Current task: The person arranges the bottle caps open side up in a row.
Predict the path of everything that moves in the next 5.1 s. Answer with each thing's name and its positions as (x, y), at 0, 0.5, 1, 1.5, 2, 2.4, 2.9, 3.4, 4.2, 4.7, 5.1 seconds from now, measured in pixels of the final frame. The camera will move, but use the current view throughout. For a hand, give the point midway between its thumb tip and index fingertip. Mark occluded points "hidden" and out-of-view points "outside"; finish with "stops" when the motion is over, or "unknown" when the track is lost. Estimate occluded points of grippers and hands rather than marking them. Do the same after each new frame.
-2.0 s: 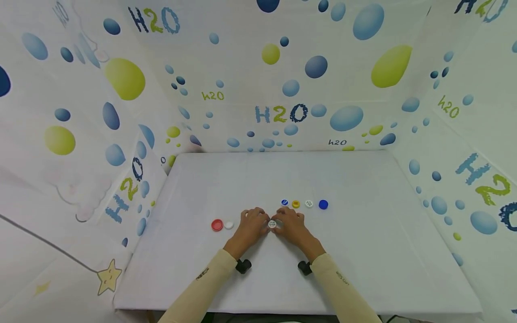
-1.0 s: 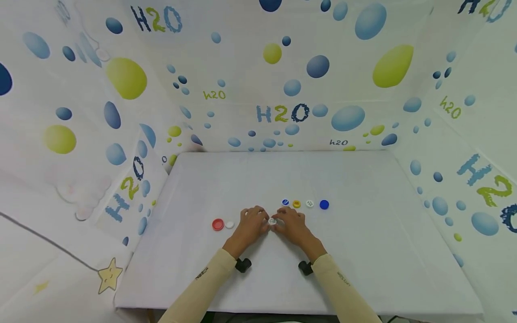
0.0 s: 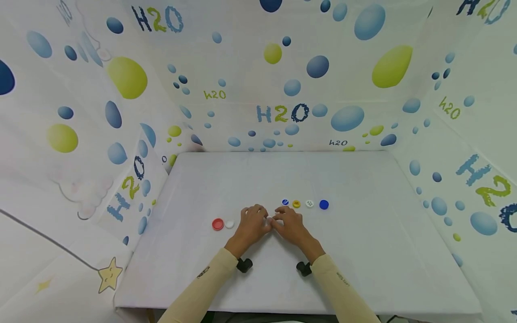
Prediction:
left hand: (263, 221) (263, 223) (264, 222) (264, 222) (264, 223) (268, 218) (274, 207) (275, 201) stops
right hand: (264, 220) (265, 217) (265, 222) (266, 223) (266, 223) (272, 216) (281, 206) stops

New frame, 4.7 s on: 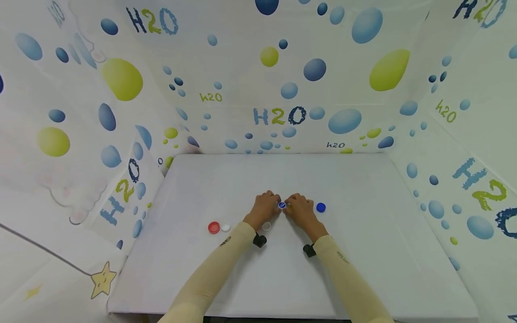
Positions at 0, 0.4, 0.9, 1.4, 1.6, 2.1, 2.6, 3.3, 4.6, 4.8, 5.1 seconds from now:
blue and white printed bottle cap: (282, 205) (282, 205) (283, 203) (284, 209) (285, 213) (284, 218) (282, 221) (279, 224) hidden hidden (280, 227)
left hand: (274, 206) (275, 206) (276, 205) (278, 211) (280, 215) (279, 222) (277, 223) (274, 225) (280, 220) (282, 214) (283, 208)
right hand: (278, 206) (277, 207) (278, 206) (279, 211) (280, 215) (280, 218) (277, 221) (276, 224) (283, 220) (288, 213) (290, 207)

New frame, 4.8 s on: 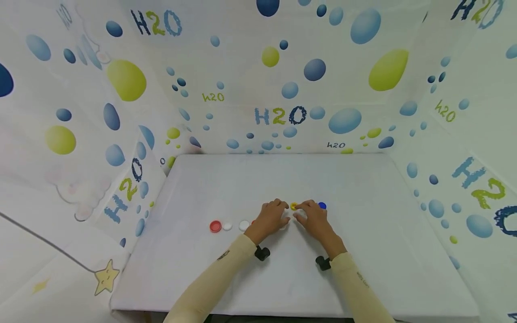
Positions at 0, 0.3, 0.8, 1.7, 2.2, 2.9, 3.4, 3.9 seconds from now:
yellow bottle cap: (294, 206) (294, 206) (294, 206) (294, 207) (296, 204) (298, 213) (297, 219) (296, 223)
left hand: (282, 213) (283, 207) (283, 205) (287, 205) (288, 204) (290, 210) (291, 219) (289, 224)

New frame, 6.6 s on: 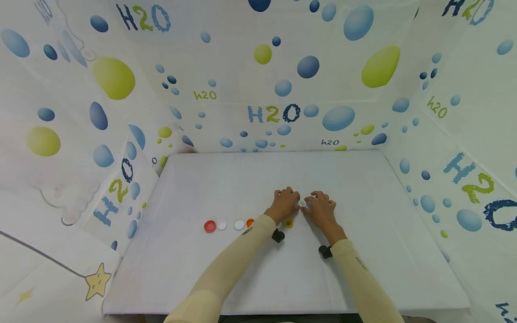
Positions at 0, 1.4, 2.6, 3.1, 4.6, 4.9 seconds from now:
white bottle cap with green print: (302, 204) (302, 203) (303, 208) (302, 216) (302, 221) (302, 221)
left hand: (293, 202) (294, 204) (297, 209) (296, 217) (300, 222) (303, 216)
right hand: (297, 204) (297, 205) (300, 205) (297, 216) (300, 218) (305, 213)

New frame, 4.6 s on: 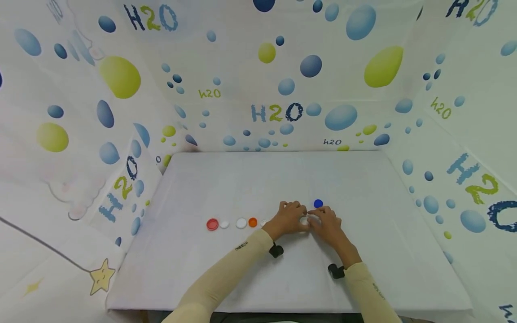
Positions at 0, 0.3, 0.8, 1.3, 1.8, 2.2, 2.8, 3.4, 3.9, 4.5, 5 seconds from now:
left hand: (302, 221) (305, 216) (307, 202) (309, 200) (311, 202) (311, 204) (311, 204) (312, 205) (314, 206) (314, 211) (315, 214)
right hand: (303, 218) (307, 213) (316, 203) (315, 202) (314, 203) (316, 204) (316, 205) (316, 206) (316, 207) stops

